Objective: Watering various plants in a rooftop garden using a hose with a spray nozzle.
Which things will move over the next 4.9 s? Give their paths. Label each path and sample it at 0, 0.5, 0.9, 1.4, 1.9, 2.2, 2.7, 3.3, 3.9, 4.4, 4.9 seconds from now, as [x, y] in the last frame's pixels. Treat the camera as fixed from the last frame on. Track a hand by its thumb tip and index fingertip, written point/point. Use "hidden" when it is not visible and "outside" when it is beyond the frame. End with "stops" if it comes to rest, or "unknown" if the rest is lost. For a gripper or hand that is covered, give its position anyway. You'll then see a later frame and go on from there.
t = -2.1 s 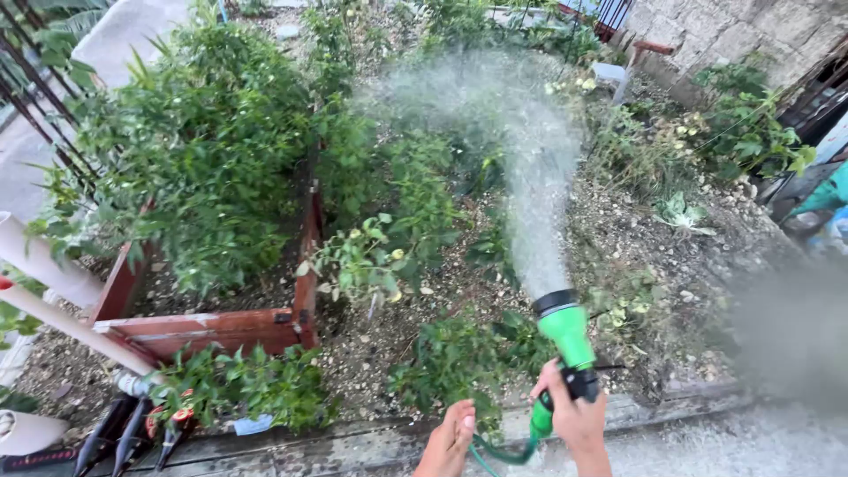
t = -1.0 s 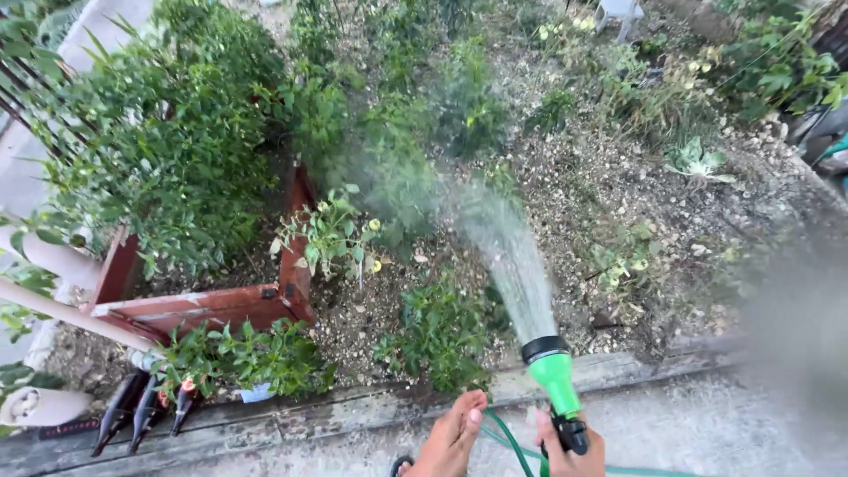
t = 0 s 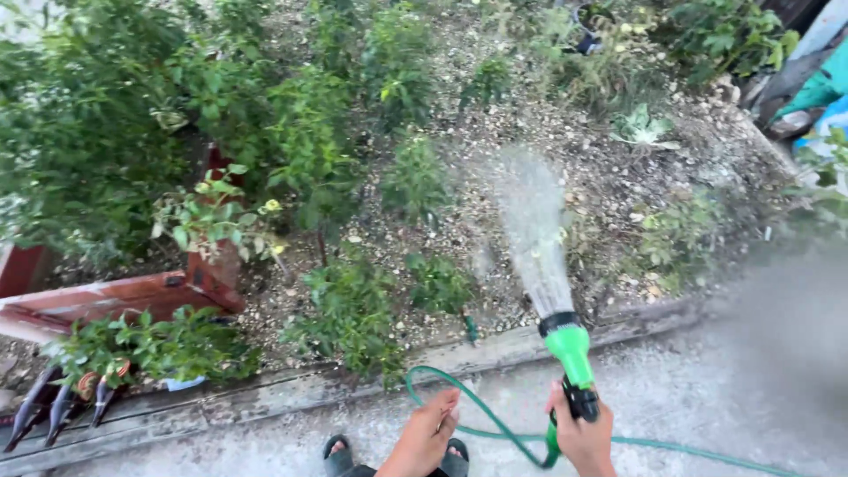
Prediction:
green garden hose with spray nozzle: [574, 368] [641, 291] [657, 248] [757, 230] [749, 252] [734, 268] [707, 277] [682, 258] [702, 245] [706, 234] [705, 232]
left hand: [458, 413]/[457, 395] [459, 364]/[459, 346] [505, 316]/[506, 301] [621, 305]/[614, 292] [645, 288]/[638, 282] [676, 216]/[675, 205] [712, 228]/[697, 246] [659, 281]/[675, 300] [678, 284]/[684, 311] [718, 286]/[681, 279] [715, 281]/[682, 278]
right hand: [555, 387]/[557, 395] [617, 302]/[611, 312] [635, 267]/[631, 280] [739, 245]/[737, 249] [727, 269]/[723, 269] [715, 288]/[709, 274] [694, 306]/[695, 295] [677, 269]/[679, 283] [693, 255]/[688, 276] [694, 246]/[689, 265] [691, 244]/[689, 262]

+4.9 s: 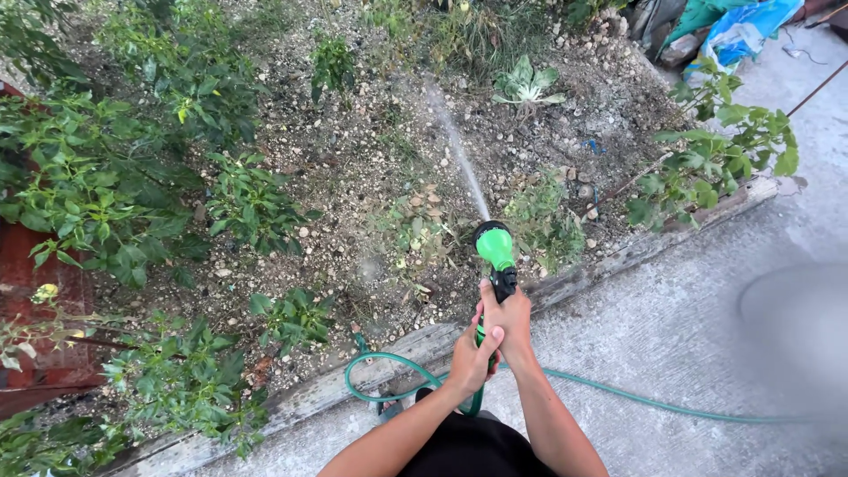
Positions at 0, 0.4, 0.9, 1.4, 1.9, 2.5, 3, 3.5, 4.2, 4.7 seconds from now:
green garden hose with spray nozzle: [498, 261] [495, 260] [491, 259] [450, 267] [433, 265] [431, 262] [399, 265] [404, 283] [558, 342] outside
left hand: [498, 329]/[488, 312] [495, 326]/[487, 311] [488, 325]/[488, 315] [462, 330]/[457, 314] [447, 330]/[448, 319] [444, 327]/[453, 323] [407, 331]/[415, 323] [414, 353]/[427, 349] [562, 410]/[573, 403] outside
right hand: [483, 279]/[486, 299] [480, 279]/[484, 298] [475, 280]/[482, 290] [442, 290]/[450, 298] [425, 291]/[435, 295] [424, 287]/[434, 296] [388, 290]/[402, 298] [387, 316]/[405, 307] [567, 405]/[557, 374] outside

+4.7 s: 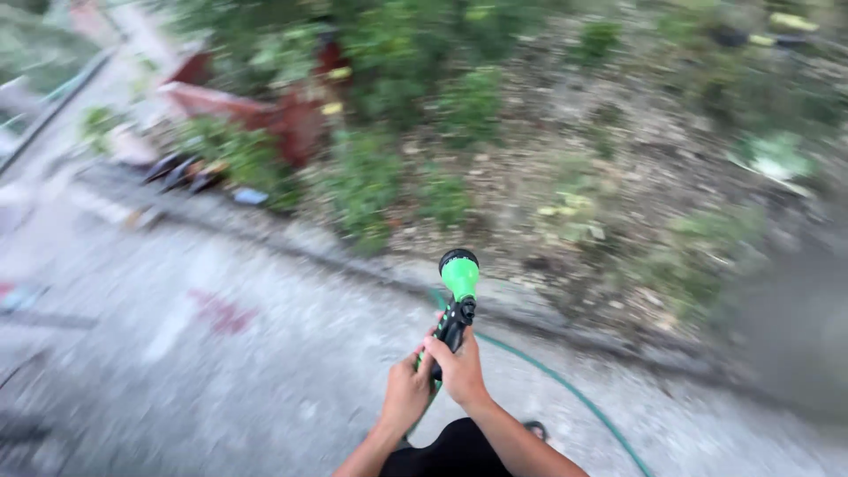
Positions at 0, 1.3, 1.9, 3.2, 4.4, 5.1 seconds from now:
green garden hose with spray nozzle: [460, 291] [352, 191] [353, 141] [389, 86] [368, 82] [359, 78]
left hand: [429, 349]/[434, 369] [296, 212]/[311, 231] [300, 169]/[319, 192] [340, 111]/[351, 143] [322, 111]/[338, 138] [316, 108]/[340, 129]
right hand: [430, 339]/[439, 317] [312, 204]/[322, 203] [320, 151]/[327, 153] [358, 96]/[364, 99] [334, 87]/[342, 91] [326, 84]/[334, 88]

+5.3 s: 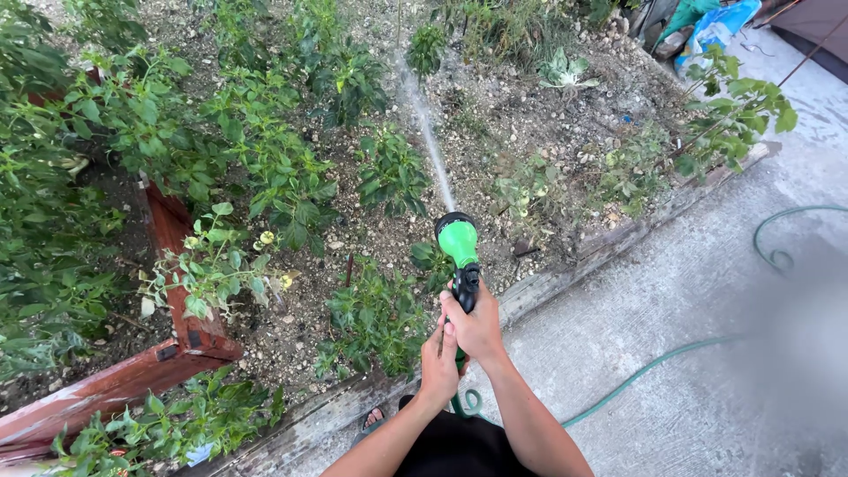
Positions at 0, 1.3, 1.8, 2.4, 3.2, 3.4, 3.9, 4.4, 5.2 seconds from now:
green garden hose with spray nozzle: [462, 257] [463, 259] [460, 261] [460, 260] [460, 267] [457, 271] [444, 303] outside outside
left hand: [448, 326]/[459, 317] [448, 327]/[461, 323] [448, 330]/[454, 313] [447, 328]/[462, 325] [445, 337]/[447, 314] [443, 342]/[446, 319] [437, 393]/[430, 342] [292, 452]/[357, 455] outside
right hand: [445, 294]/[451, 289] [445, 294]/[450, 289] [443, 297]/[448, 291] [443, 298]/[447, 292] [441, 305]/[446, 299] [438, 308]/[444, 301] [429, 352]/[430, 328] outside outside

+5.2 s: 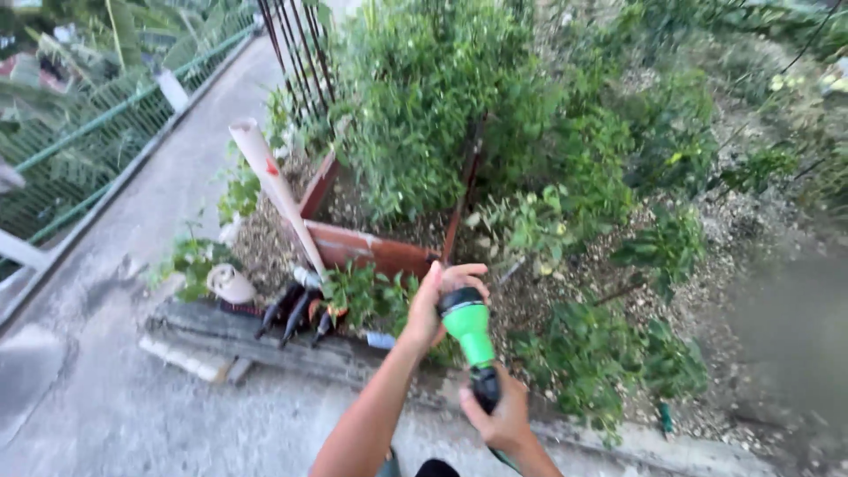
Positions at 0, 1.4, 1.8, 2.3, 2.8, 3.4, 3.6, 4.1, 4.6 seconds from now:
green garden hose with spray nozzle: [474, 347] [727, 164] [735, 192] [674, 210] [660, 186] [690, 185] [694, 182] [706, 180] [722, 174]
left hand: [442, 269]/[480, 274] [558, 329]/[561, 327] [544, 326]/[542, 325] [550, 347]/[544, 344] [524, 346]/[520, 342] [516, 344]/[512, 341] stops
right hand: [462, 394]/[466, 371] [703, 208]/[699, 198] [741, 235]/[732, 229] [695, 242]/[685, 240] [667, 223]/[664, 221] [679, 223]/[683, 217] [687, 221]/[686, 213] [693, 220]/[692, 212] [706, 216]/[706, 206]

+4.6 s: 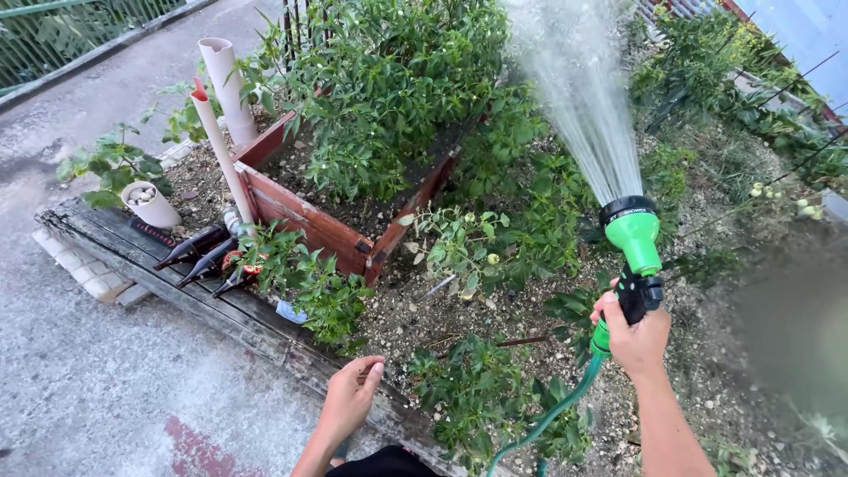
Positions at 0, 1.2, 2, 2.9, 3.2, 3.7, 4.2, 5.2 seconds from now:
green garden hose with spray nozzle: [639, 257] [558, 324] [595, 454] outside outside outside outside outside
left hand: [380, 367]/[381, 360] [392, 382]/[393, 375] [417, 423]/[417, 414] outside outside outside outside outside
right hand: [609, 295]/[614, 285] [554, 371]/[548, 356] outside outside outside outside outside outside

